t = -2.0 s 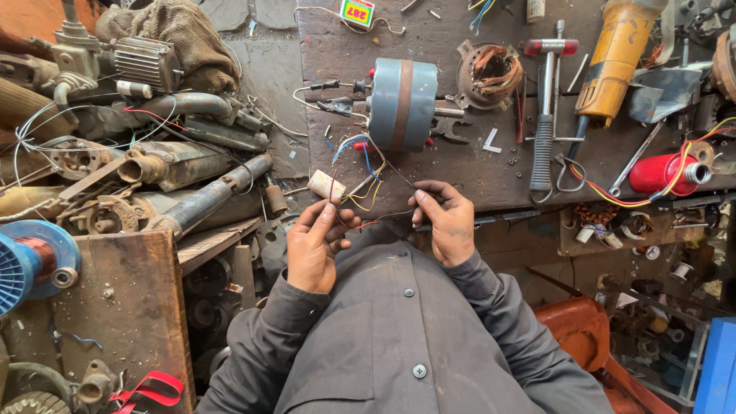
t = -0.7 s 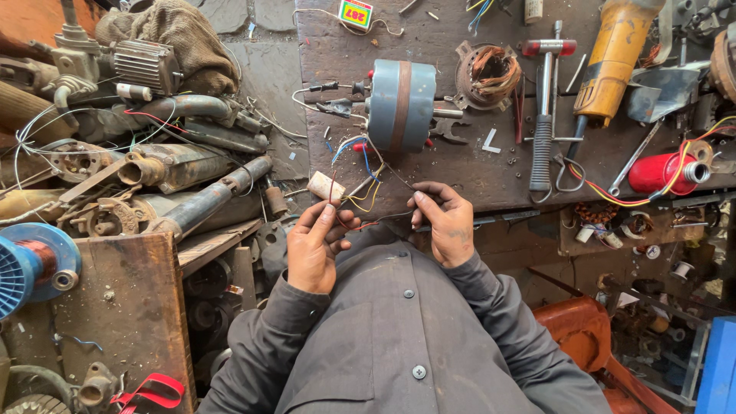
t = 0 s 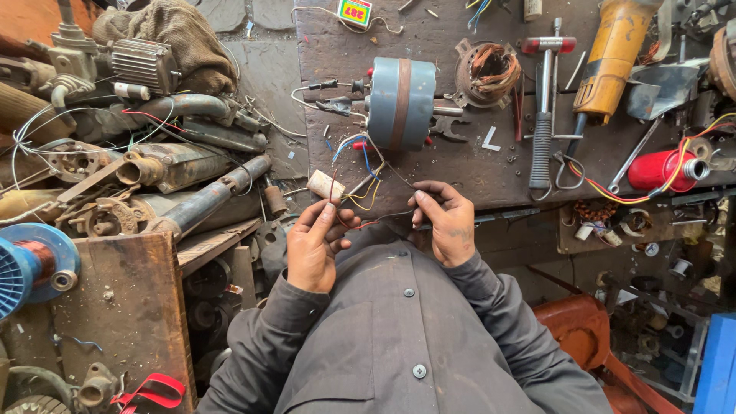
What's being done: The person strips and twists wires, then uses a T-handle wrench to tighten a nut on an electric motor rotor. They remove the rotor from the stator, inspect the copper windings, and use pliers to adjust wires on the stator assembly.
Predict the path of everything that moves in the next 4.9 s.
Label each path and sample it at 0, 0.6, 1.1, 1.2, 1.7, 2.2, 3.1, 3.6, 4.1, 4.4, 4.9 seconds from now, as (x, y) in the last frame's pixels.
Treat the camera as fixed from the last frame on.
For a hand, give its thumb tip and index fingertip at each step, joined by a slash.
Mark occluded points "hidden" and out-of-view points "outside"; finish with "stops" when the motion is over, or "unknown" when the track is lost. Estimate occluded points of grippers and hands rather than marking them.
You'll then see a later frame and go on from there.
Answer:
red and black test lead wires: (375, 220) (375, 218) (375, 219) (375, 219) (375, 218) (375, 219) (375, 220) (380, 224) (395, 242) (412, 255) (332, 271)

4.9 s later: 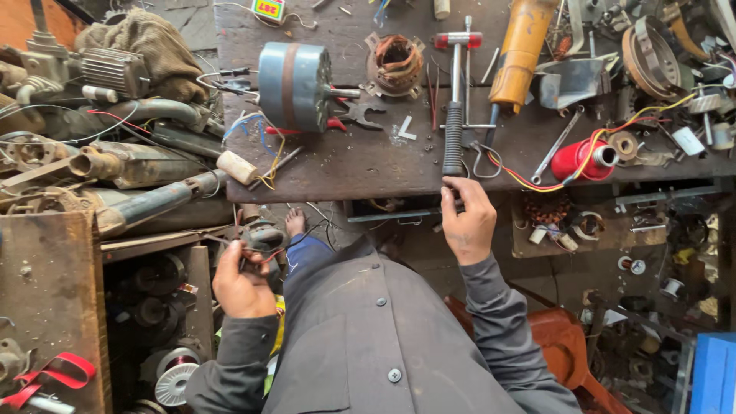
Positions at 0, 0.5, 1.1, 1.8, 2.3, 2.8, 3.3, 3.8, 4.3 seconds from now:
blue-grey electric motor with brown band: (293, 86) (293, 86) (293, 86) (293, 86) (293, 86) (269, 68) (277, 83) (291, 87) (274, 77)
steel T-handle socket wrench: (468, 78) (468, 78) (468, 78) (468, 78) (468, 78) (474, 77) (530, 86) (503, 92) (376, 160)
red and black test lead wires: (253, 252) (214, 269) (215, 276) hidden hidden hidden hidden hidden hidden
left hand: (231, 247)/(239, 245) (188, 262)/(193, 261) (182, 271)/(190, 270) (258, 307)/(256, 310) (222, 105)/(212, 71) (223, 111)/(221, 106) (255, 180)/(216, 134) (302, 189)/(276, 173) (238, 140)/(217, 106)
right hand: (444, 189)/(447, 179) (421, 211)/(421, 202) (503, 203)/(516, 209) (437, 265)/(444, 264) (484, 145)/(478, 118) (486, 134)/(477, 117) (542, 131)/(552, 130) (479, 151)/(476, 137) (380, 206)/(385, 176)

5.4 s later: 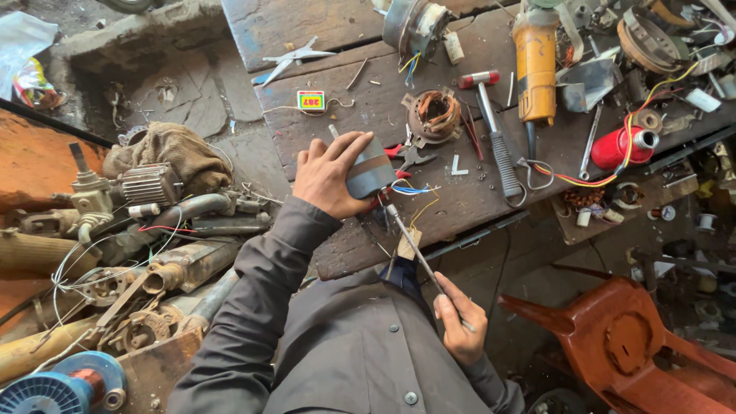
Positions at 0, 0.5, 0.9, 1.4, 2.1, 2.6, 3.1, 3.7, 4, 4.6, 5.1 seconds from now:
blue-grey electric motor with brown band: (362, 168) (365, 168) (366, 169) (366, 168) (368, 169) (368, 167) (375, 176) stops
steel T-handle socket wrench: (424, 262) (421, 262) (420, 261) (421, 258) (414, 246) (423, 223) (460, 252) (471, 248) stops
left hand: (377, 200)/(368, 133) (374, 198)/(373, 149) (371, 202)/(378, 158) (374, 199)/(375, 157) (379, 199)/(381, 156) (393, 188)/(397, 157) (429, 226)/(435, 209) (433, 219)/(434, 209) stops
right hand: (443, 295)/(438, 272) (438, 297)/(437, 274) (439, 297)/(438, 272) (439, 296)/(437, 271) (436, 287)/(425, 266) (450, 270)/(442, 238) (473, 278)/(521, 246) (498, 278)/(503, 256) (488, 288)/(485, 259) (498, 275)/(500, 257) (496, 286)/(483, 269)

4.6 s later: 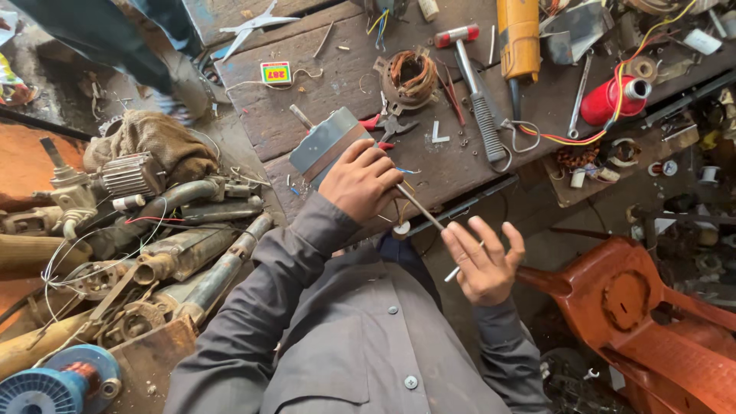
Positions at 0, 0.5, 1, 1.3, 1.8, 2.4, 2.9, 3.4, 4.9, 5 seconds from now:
blue-grey electric motor with brown band: (332, 149) (331, 150) (329, 154) (323, 149) (322, 145) (321, 142) (333, 136) (333, 142) (319, 156) (320, 157)
steel T-handle socket wrench: (432, 221) (431, 222) (413, 200) (417, 187) (426, 172) (445, 176) (470, 98) (460, 109) stops
left hand: (400, 192)/(397, 178) (398, 193)/(393, 178) (371, 196)/(364, 139) (360, 173)/(311, 114) (355, 164)/(311, 113) (353, 161)/(310, 110) (363, 156)/(323, 108) (365, 161)/(324, 116) (303, 114)/(296, 123) (307, 114)/(297, 128)
right hand: (465, 246)/(462, 226) (462, 258)/(446, 241) (420, 212)/(417, 201) (414, 195)/(421, 189) (408, 171)/(411, 164) (428, 168)/(425, 163) (459, 115)/(446, 107) (391, 161)/(373, 151) (354, 151)/(358, 146) (355, 151)/(358, 144)

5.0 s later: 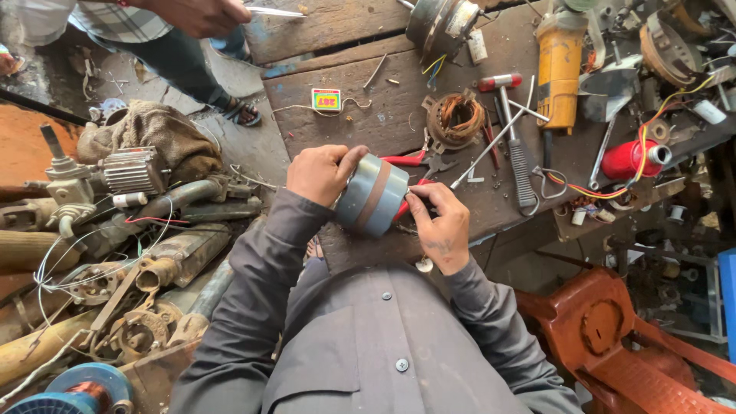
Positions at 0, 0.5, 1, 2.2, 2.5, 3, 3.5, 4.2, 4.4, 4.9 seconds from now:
long thin motor bolt: hidden hidden hidden (348, 154) (338, 162) (435, 233) (477, 252) (496, 244) (494, 246) (497, 203)
left hand: (361, 151)/(345, 162) (366, 150)/(354, 155) (360, 149)/(350, 154) (329, 136)/(330, 138) (302, 146)/(304, 150) (399, 212)/(395, 210) (461, 250)/(457, 243) (479, 241)/(469, 242) (480, 242)/(473, 241) (406, 247)/(354, 216)
right hand: (411, 195)/(414, 188) (414, 195)/(416, 186) (412, 196)/(415, 188) (424, 198)/(426, 188) (432, 209)/(437, 195) (469, 252)/(470, 237) (518, 256)/(504, 261) (523, 256)/(517, 249) (515, 259)/(512, 245) (501, 215)/(508, 207)

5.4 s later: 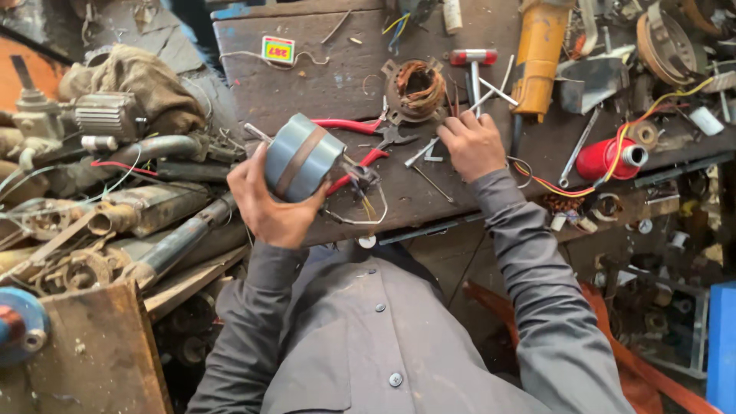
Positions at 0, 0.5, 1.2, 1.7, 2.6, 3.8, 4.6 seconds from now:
steel T-handle socket wrench: (452, 129) (680, 219) (416, 251) (400, 238) (410, 211) (397, 192) (382, 169)
left hand: (324, 187)/(264, 147) (334, 208)/(278, 156) (349, 207)/(294, 147) (353, 210)/(294, 145) (349, 196)/(357, 153) (336, 177)/(351, 158) (354, 176)/(336, 123)
right hand: (448, 138)/(441, 126) (709, 229)/(678, 212) (445, 304)/(435, 253) (419, 267)/(410, 244) (447, 225)/(472, 203) (436, 237)/(412, 207) (386, 183)/(393, 168)

